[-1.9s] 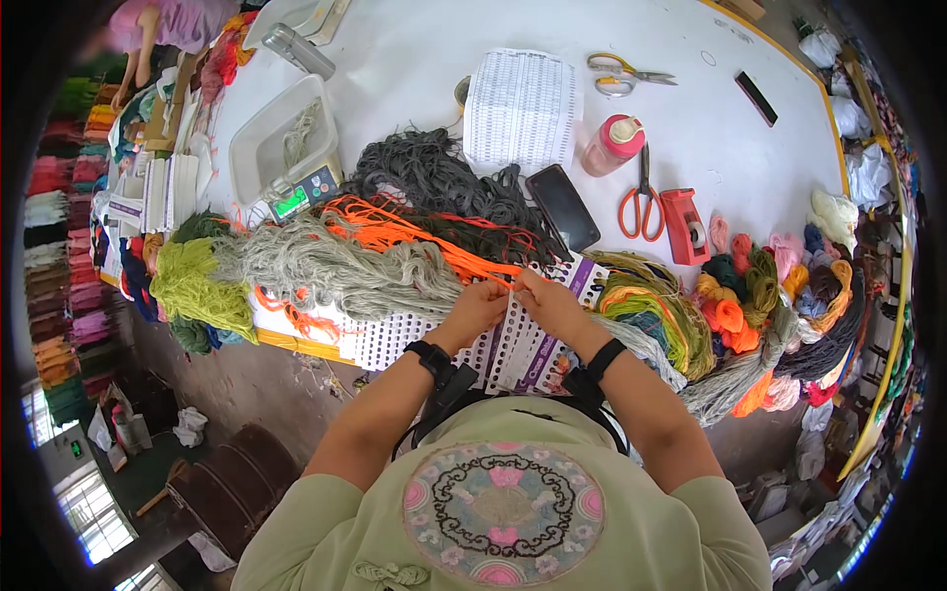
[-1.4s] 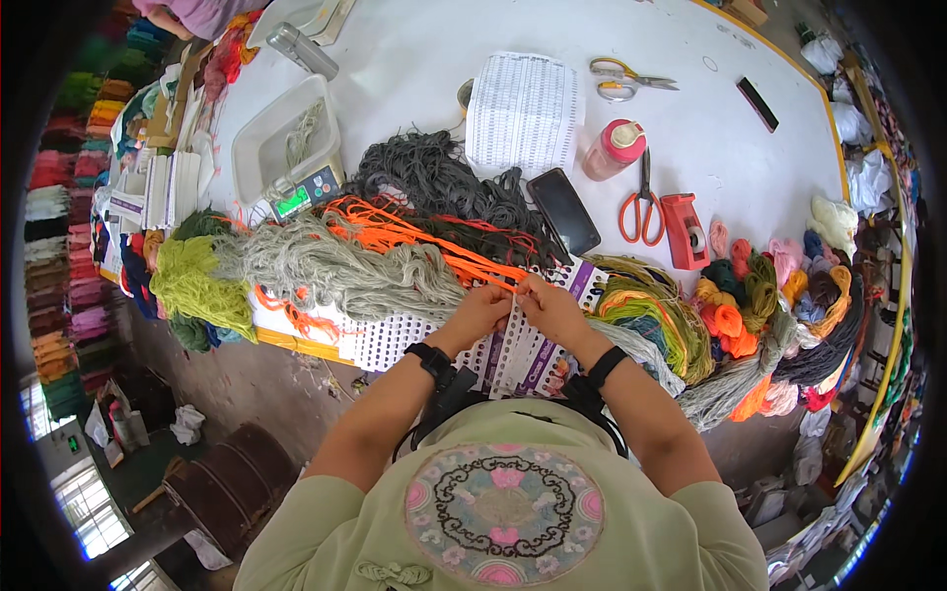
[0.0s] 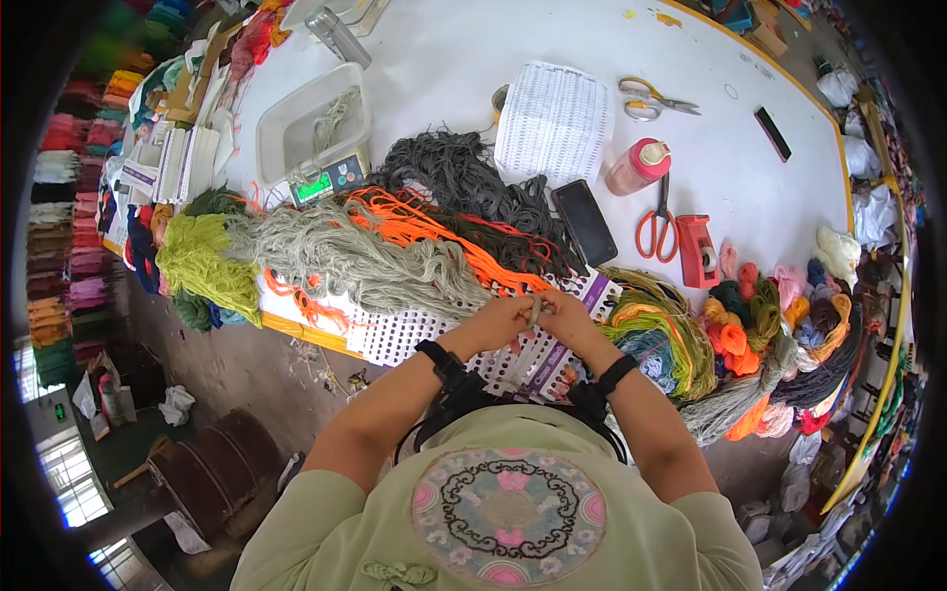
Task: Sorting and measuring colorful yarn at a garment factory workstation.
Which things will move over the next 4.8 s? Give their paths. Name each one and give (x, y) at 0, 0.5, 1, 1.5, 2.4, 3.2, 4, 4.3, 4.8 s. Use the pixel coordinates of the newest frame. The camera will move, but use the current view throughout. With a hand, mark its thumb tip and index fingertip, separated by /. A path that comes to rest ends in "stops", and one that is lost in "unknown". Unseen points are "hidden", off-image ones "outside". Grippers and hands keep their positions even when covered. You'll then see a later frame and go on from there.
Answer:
thin bunch of grey-green yarn strands: (485, 301) (517, 303) (424, 270) (460, 282) (464, 283) (492, 289) hidden hidden hidden
thin bunch of grey-green yarn strands: hidden hidden hidden hidden hidden hidden (507, 376) (631, 403) (654, 370)
left hand: (522, 322)/(541, 313) (509, 306)/(519, 304) (386, 242)/(382, 233) (520, 309)/(516, 307) (504, 316)/(499, 313) (455, 246)/(485, 244) (428, 350)/(441, 318) (342, 278)/(347, 261) (531, 309)/(528, 310)
right hand: (529, 316)/(530, 302) (531, 310)/(531, 300) (531, 314)/(532, 299) (532, 311)/(536, 303) (534, 309)/(534, 306) (535, 298)/(535, 292) (633, 394)/(617, 403) (784, 453)/(781, 466) (572, 297)/(573, 294)

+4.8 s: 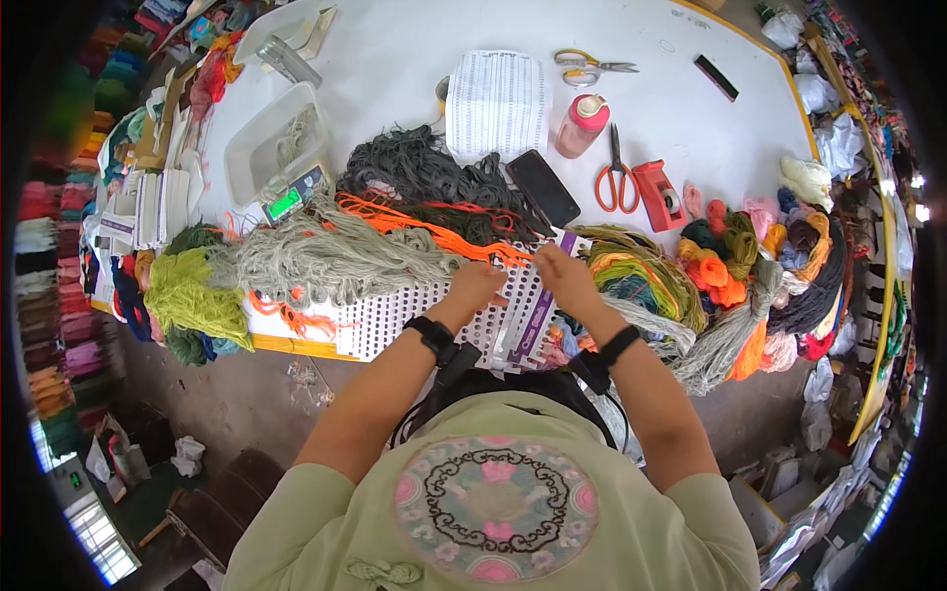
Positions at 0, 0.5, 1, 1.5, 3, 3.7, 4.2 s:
thin bunch of grey-green yarn strands: (639, 316) (644, 326) (645, 325) (645, 329) (519, 289) (513, 284) (518, 290)
left hand: (505, 280)/(504, 283) (509, 284)/(514, 288) (509, 281)/(509, 285) (505, 281)/(505, 283) (510, 289)/(522, 282) (517, 297)/(513, 283) (510, 300)/(526, 289)
right hand: (542, 259)/(543, 257) (520, 273)/(523, 268) (521, 274)/(523, 264) (522, 279)/(524, 272) (517, 286)/(520, 271) (515, 279)/(517, 276) (515, 290)/(513, 277)

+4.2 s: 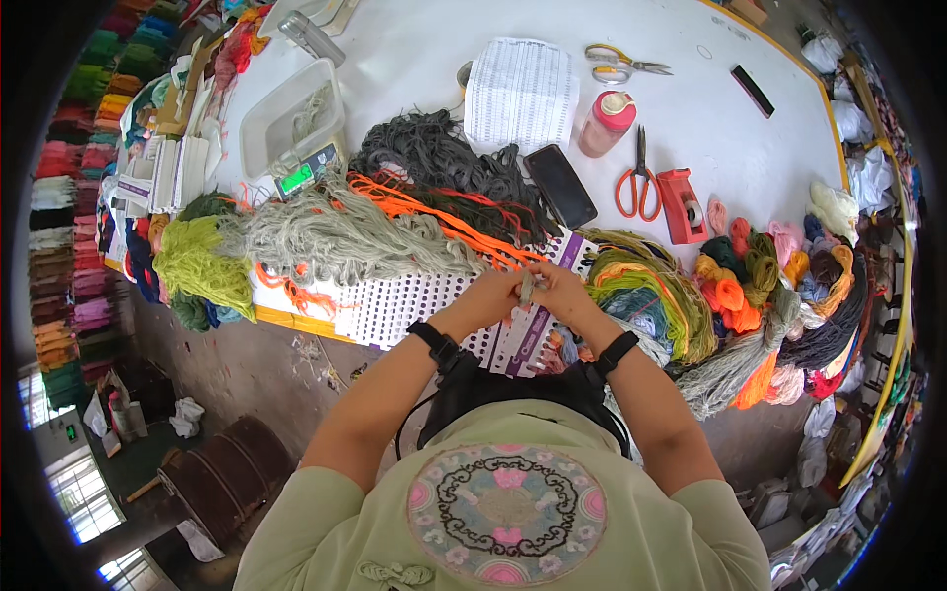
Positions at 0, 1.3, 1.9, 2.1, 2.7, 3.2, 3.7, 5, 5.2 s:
large grey-green yarn skein: (743, 361) (743, 361) (743, 361) (743, 361) (743, 361) (743, 361) (705, 376) (264, 457) (265, 458)
thin bunch of grey-green yarn strands: (525, 288) (496, 277) (499, 280) (502, 279) (491, 273) (452, 254) (450, 252) hidden hidden
left hand: (514, 298)/(532, 289) (485, 277)/(485, 273) (510, 285)/(508, 276) (505, 282)/(509, 274) (482, 282)/(482, 277) (408, 235)/(412, 203) (448, 292)/(434, 251) (259, 400)/(252, 378) (276, 421)/(270, 390)
right hand: (521, 288)/(521, 274) (525, 281)/(527, 273) (527, 283)/(527, 275) (521, 288)/(525, 277) (522, 282)/(525, 276) (525, 280)/(518, 259) (758, 328)/(772, 314) (289, 416)/(268, 398) (281, 419)/(260, 413)

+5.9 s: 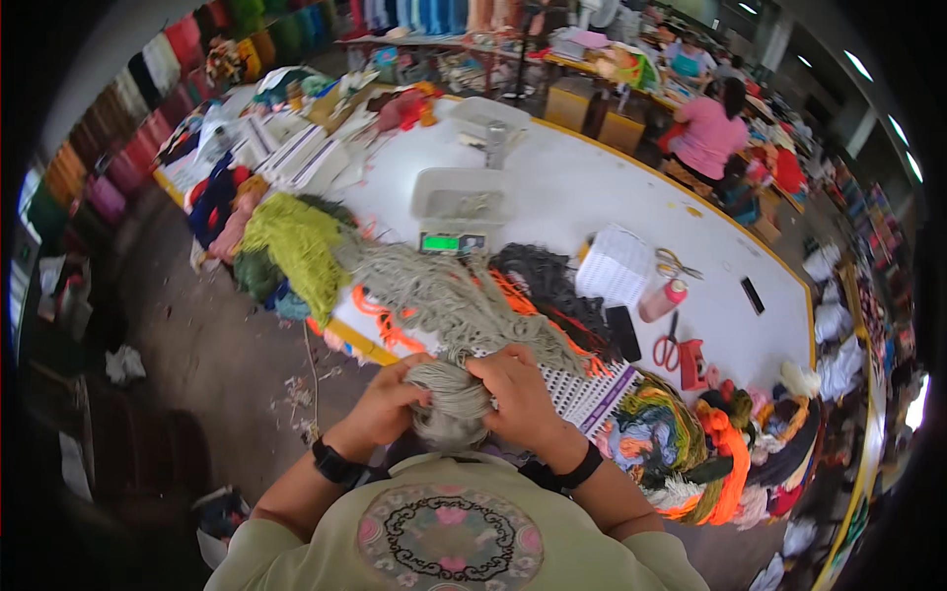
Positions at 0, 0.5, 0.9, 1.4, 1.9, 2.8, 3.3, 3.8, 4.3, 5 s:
large grey-green yarn skein: (448, 402) (323, 371) (272, 339) (238, 266) (203, 258) (230, 260) (248, 317) (194, 340) (210, 324) (237, 318)
long bunch of grey-green yarn strands: hidden hidden hidden hidden hidden (275, 248) (444, 307) (541, 327) (465, 106) (452, 205)
left hand: (422, 389)/(435, 362) (265, 361)/(275, 346) (265, 348)/(272, 336) (206, 274)/(238, 263) (203, 258)/(274, 221) (249, 255)/(267, 244) (167, 255)/(171, 254) (134, 294)/(143, 295) (167, 281)/(179, 284) (226, 286)/(236, 276)
right hand: (484, 400)/(471, 364) (360, 357)/(352, 348) (293, 341)/(283, 321) (304, 260)/(301, 242) (332, 258)/(336, 231) (273, 240)/(276, 246) (577, 261)/(566, 268) (653, 262)/(649, 271) outside (474, 252)/(470, 237)

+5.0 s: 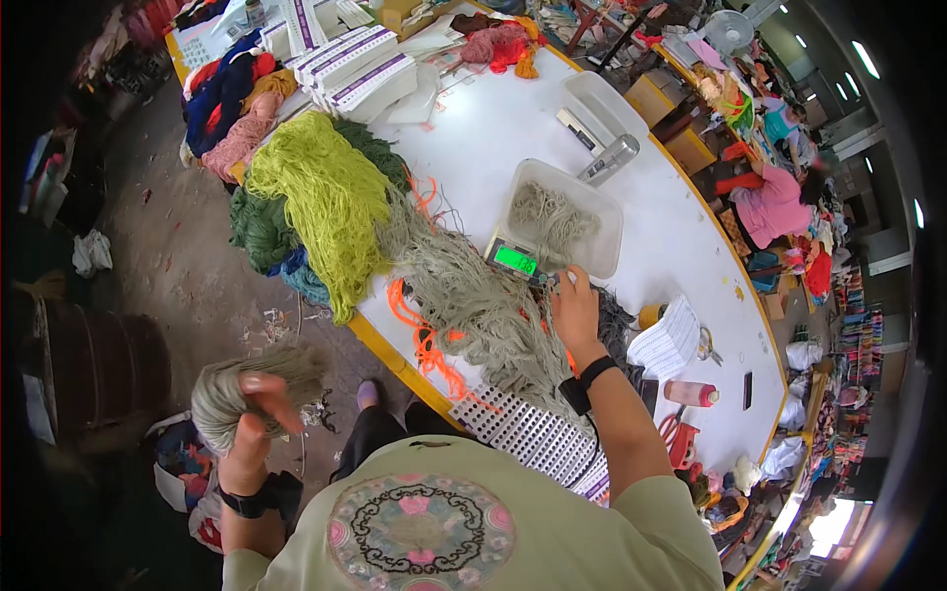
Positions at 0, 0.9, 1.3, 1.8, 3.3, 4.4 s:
large grey-green yarn skein: (252, 387) (293, 407) (281, 355) (240, 353) (232, 363) (274, 365)
long bunch of grey-green yarn strands: (553, 225) (560, 227) (361, 327) hidden hidden hidden
left hand: (259, 432)/(259, 366) (313, 402)/(326, 406) (340, 356)/(368, 339) (272, 361)/(284, 357) (199, 339)/(233, 341) (248, 375)/(346, 335)
right hand: (558, 295)/(561, 276) (556, 275)/(558, 268) (384, 337)/(367, 334) (304, 376)/(293, 346) (299, 394)/(304, 384) (311, 383)/(318, 371)

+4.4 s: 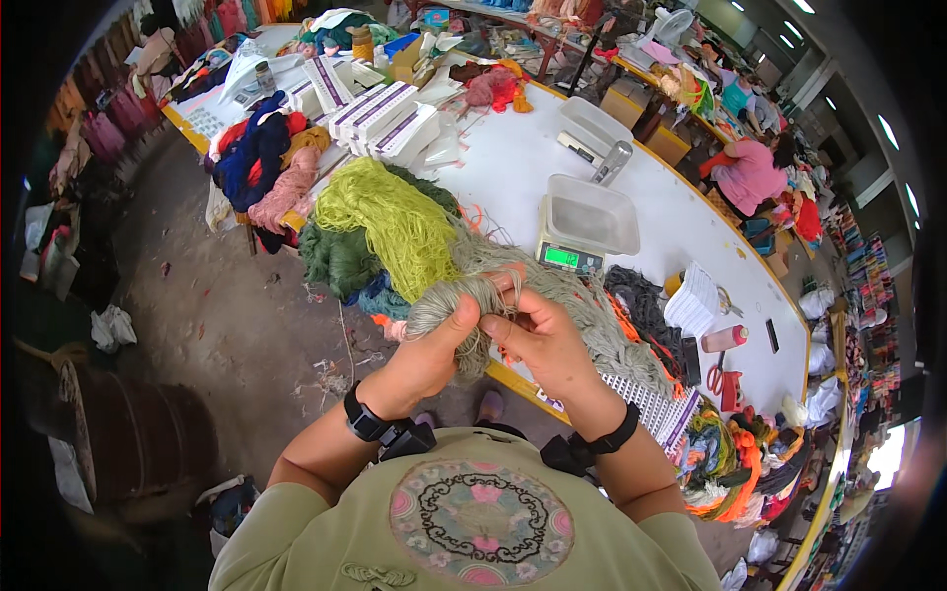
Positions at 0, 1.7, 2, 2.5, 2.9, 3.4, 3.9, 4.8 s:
large grey-green yarn skein: (456, 310) (411, 339) (366, 358) (237, 351) (302, 307) (437, 358) (461, 318) (487, 311)
long bunch of grey-green yarn strands: hidden (538, 310) (598, 332) (665, 342) (695, 175) (585, 222) (594, 222) (594, 222)
left hand: (464, 297)/(512, 276) (420, 356)/(431, 340) (269, 333)/(276, 335) (159, 326)/(166, 309) (262, 323)/(282, 304) (407, 352)/(411, 361) (489, 307)/(496, 308) (512, 289)/(518, 272)
right hand: (486, 322)/(487, 314) (587, 303)/(586, 315) (686, 311)/(686, 317) (721, 287)/(719, 301) (788, 112)/(779, 108) (612, 237)/(614, 229) (571, 305)/(568, 293) (520, 306)/(519, 303)

